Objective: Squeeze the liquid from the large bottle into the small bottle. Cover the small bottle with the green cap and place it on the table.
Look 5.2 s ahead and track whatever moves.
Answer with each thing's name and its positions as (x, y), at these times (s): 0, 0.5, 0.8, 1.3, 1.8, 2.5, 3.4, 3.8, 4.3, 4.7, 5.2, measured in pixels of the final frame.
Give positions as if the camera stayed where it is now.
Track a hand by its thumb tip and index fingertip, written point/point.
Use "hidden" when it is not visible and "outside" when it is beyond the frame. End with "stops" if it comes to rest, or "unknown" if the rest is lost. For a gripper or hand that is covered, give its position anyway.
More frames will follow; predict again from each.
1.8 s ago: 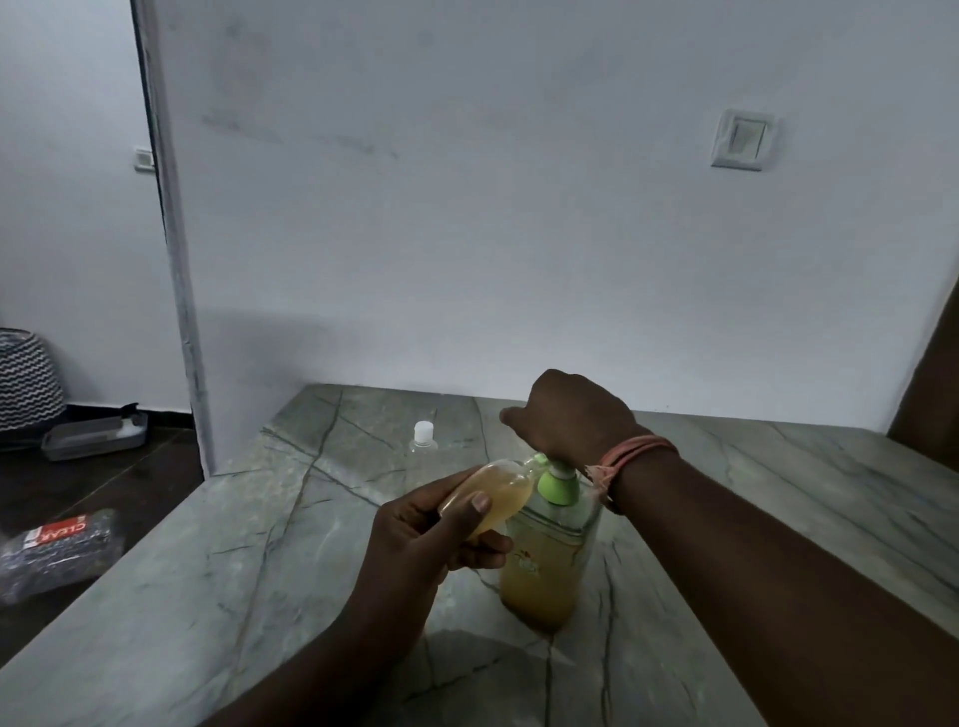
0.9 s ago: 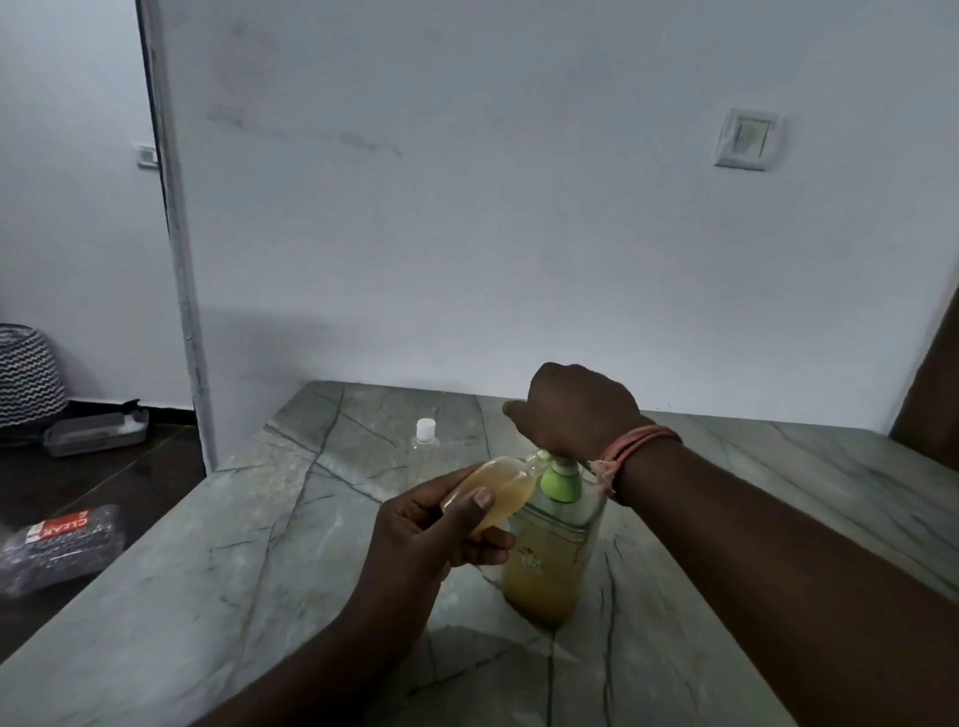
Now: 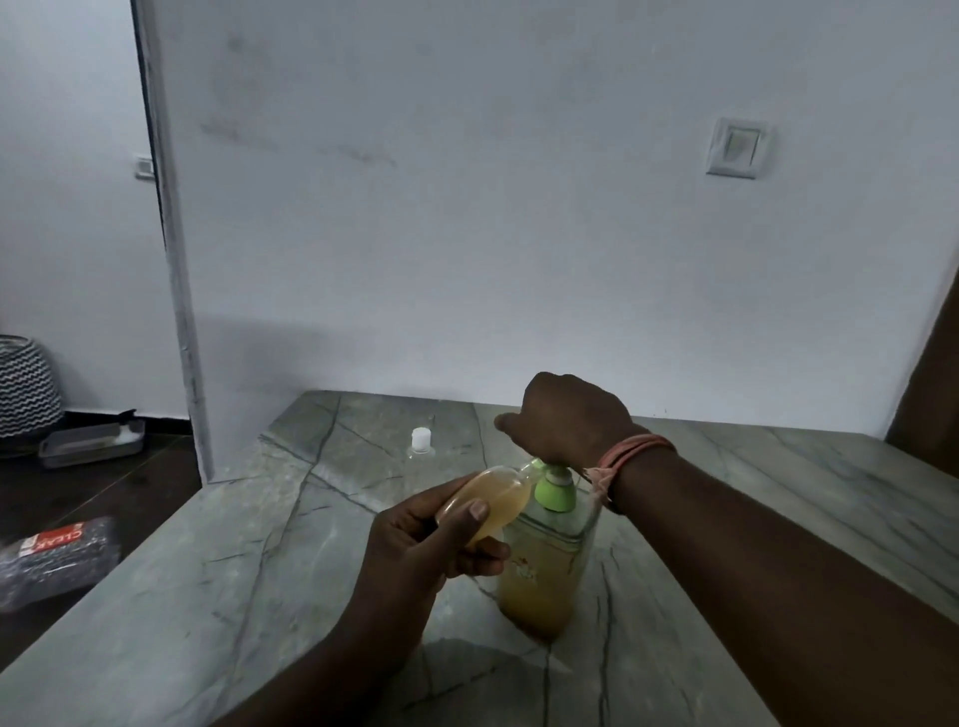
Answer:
left hand: (481, 512)/(489, 476) (486, 517)/(486, 475) (491, 520)/(489, 479) (491, 520)/(489, 477) (491, 520)/(489, 476) (489, 518)/(487, 476) (491, 518)/(494, 478) (491, 518)/(491, 478) (489, 522)/(489, 479) (500, 517)/(492, 479) (478, 523)/(485, 485)
right hand: (499, 408)/(536, 421) (494, 407)/(533, 422) (499, 412)/(537, 431) (501, 418)/(536, 432) (503, 414)/(534, 420) (500, 412)/(538, 432) (500, 412)/(536, 432) (499, 405)/(535, 426) (504, 415)/(536, 435) (497, 401)/(536, 417) (515, 344)/(542, 385)

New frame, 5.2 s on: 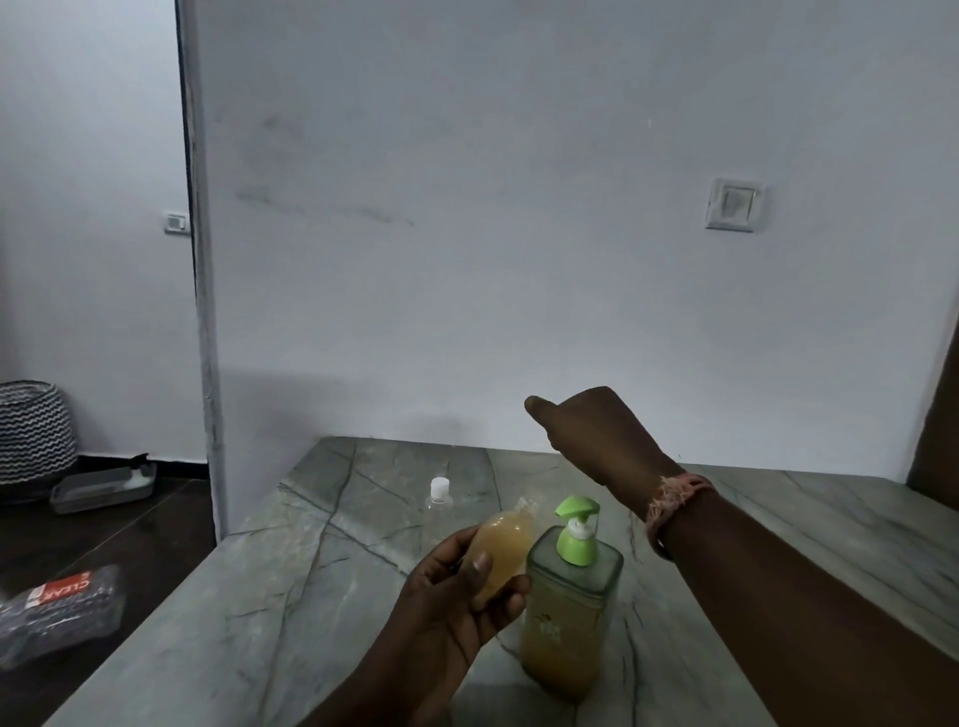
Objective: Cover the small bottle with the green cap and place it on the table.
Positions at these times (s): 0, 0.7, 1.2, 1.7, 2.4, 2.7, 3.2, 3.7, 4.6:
small oval plastic bottle: (501, 552) (365, 508) (394, 503) (407, 505) (413, 507) (416, 509) (419, 512) (427, 514) (467, 511)
green cap: hidden (407, 627) (439, 462) (423, 448) (425, 456) (424, 466) (431, 470) hidden hidden
left hand: (507, 581)/(509, 539) (365, 506)/(374, 494) (390, 508)/(401, 492) (404, 512)/(409, 489) (408, 510)/(414, 489) (408, 510)/(413, 490) (413, 513)/(417, 488) (440, 526)/(427, 487) (420, 507)/(417, 487)
right hand: (535, 400)/(562, 439) (397, 590)/(417, 567) (421, 462)/(430, 443) (419, 432)/(429, 429) (404, 414)/(455, 455) (420, 448)/(412, 448) (433, 458)/(425, 460) (455, 451)/(469, 477) (487, 448)/(481, 455)

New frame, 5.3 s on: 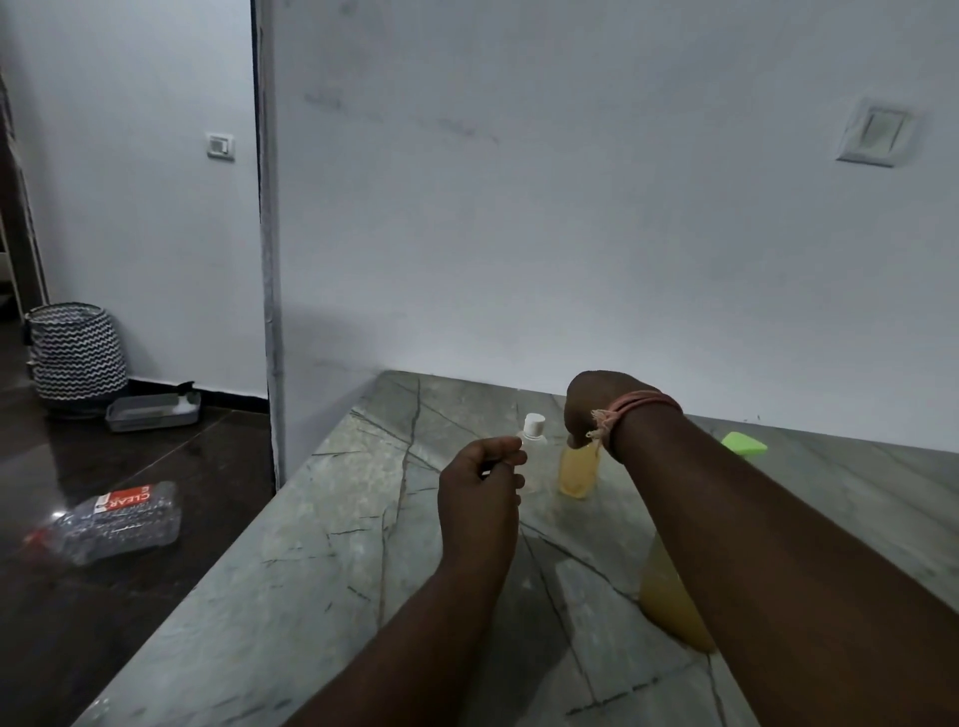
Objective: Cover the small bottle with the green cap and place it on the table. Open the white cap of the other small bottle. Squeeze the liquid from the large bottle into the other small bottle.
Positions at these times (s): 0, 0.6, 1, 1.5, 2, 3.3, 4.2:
small clear plastic bottle: (530, 457) (524, 452) (534, 461) (539, 462) (529, 459) (629, 475) (676, 502)
white cap: (533, 426) (545, 419) (556, 414) (556, 410) (559, 400) hidden hidden
left hand: (505, 464)/(519, 441) (556, 469)/(512, 429) (577, 472)/(560, 491) (581, 477)/(565, 488) (570, 476)/(551, 487) (648, 494)/(638, 487) (713, 520)/(688, 491)
right hand: (574, 418)/(578, 427) (498, 399)/(547, 414) (551, 436)/(535, 424) (568, 425)/(535, 428) (562, 408)/(535, 413) (706, 384)/(699, 418) (693, 432)/(678, 441)

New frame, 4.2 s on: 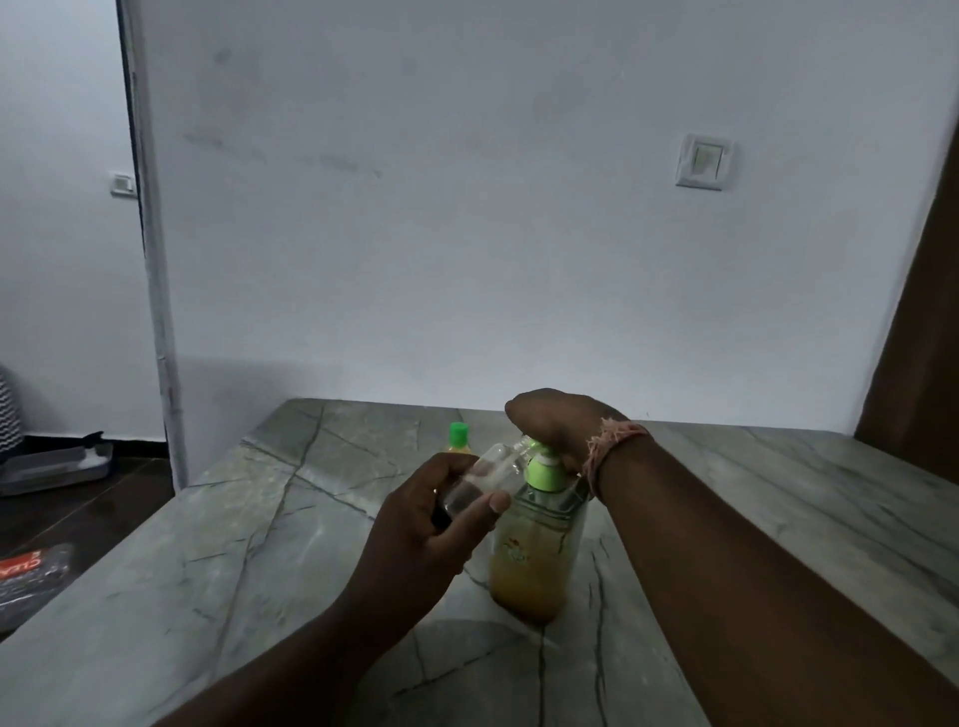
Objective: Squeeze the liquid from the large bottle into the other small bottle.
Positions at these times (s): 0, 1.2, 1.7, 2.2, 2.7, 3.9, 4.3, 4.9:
left hand: (502, 493)/(495, 471) (495, 501)/(511, 465) (496, 504)/(511, 461) (474, 487)/(501, 457) (464, 478)/(503, 470) (492, 488)/(515, 475) (481, 484)/(512, 479) (440, 464)/(505, 486)
right hand: (530, 423)/(526, 433) (496, 418)/(519, 444) (494, 403)/(516, 437) (492, 400)/(506, 422) (510, 401)/(525, 418) (520, 410)/(520, 425) (513, 409)/(512, 430) (503, 396)/(504, 449)

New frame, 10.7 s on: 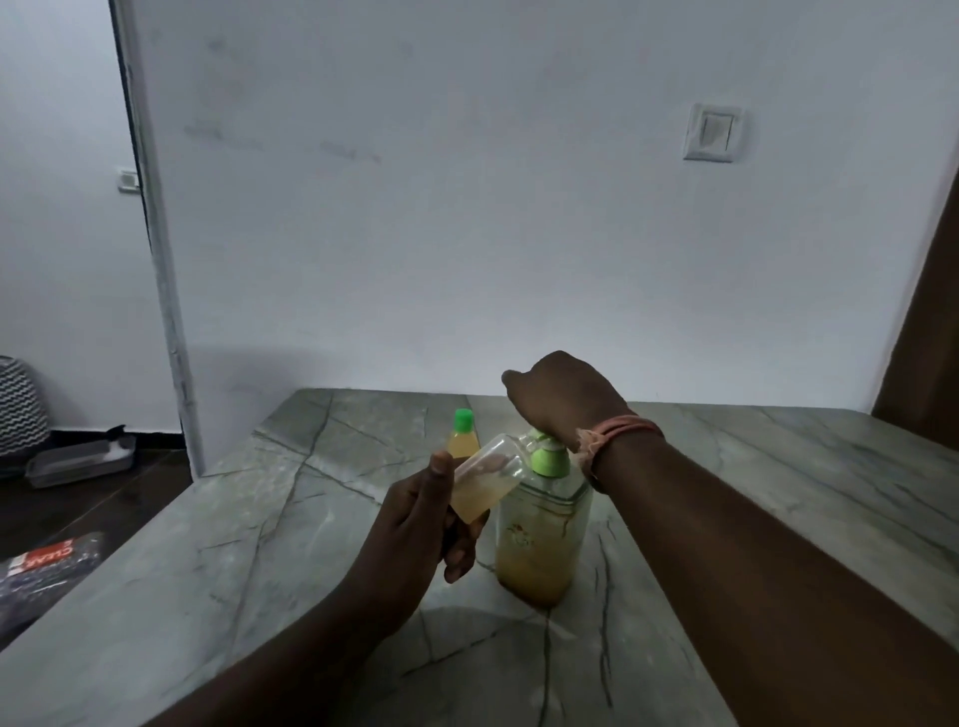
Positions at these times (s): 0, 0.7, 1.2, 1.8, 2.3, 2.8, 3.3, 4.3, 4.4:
left hand: (447, 453)/(501, 486) (455, 461)/(493, 498) (450, 458)/(490, 500) (456, 459)/(495, 492) (452, 458)/(496, 493) (453, 461)/(490, 496) (457, 461)/(497, 493) (475, 469)/(510, 467) (477, 470)/(510, 469)

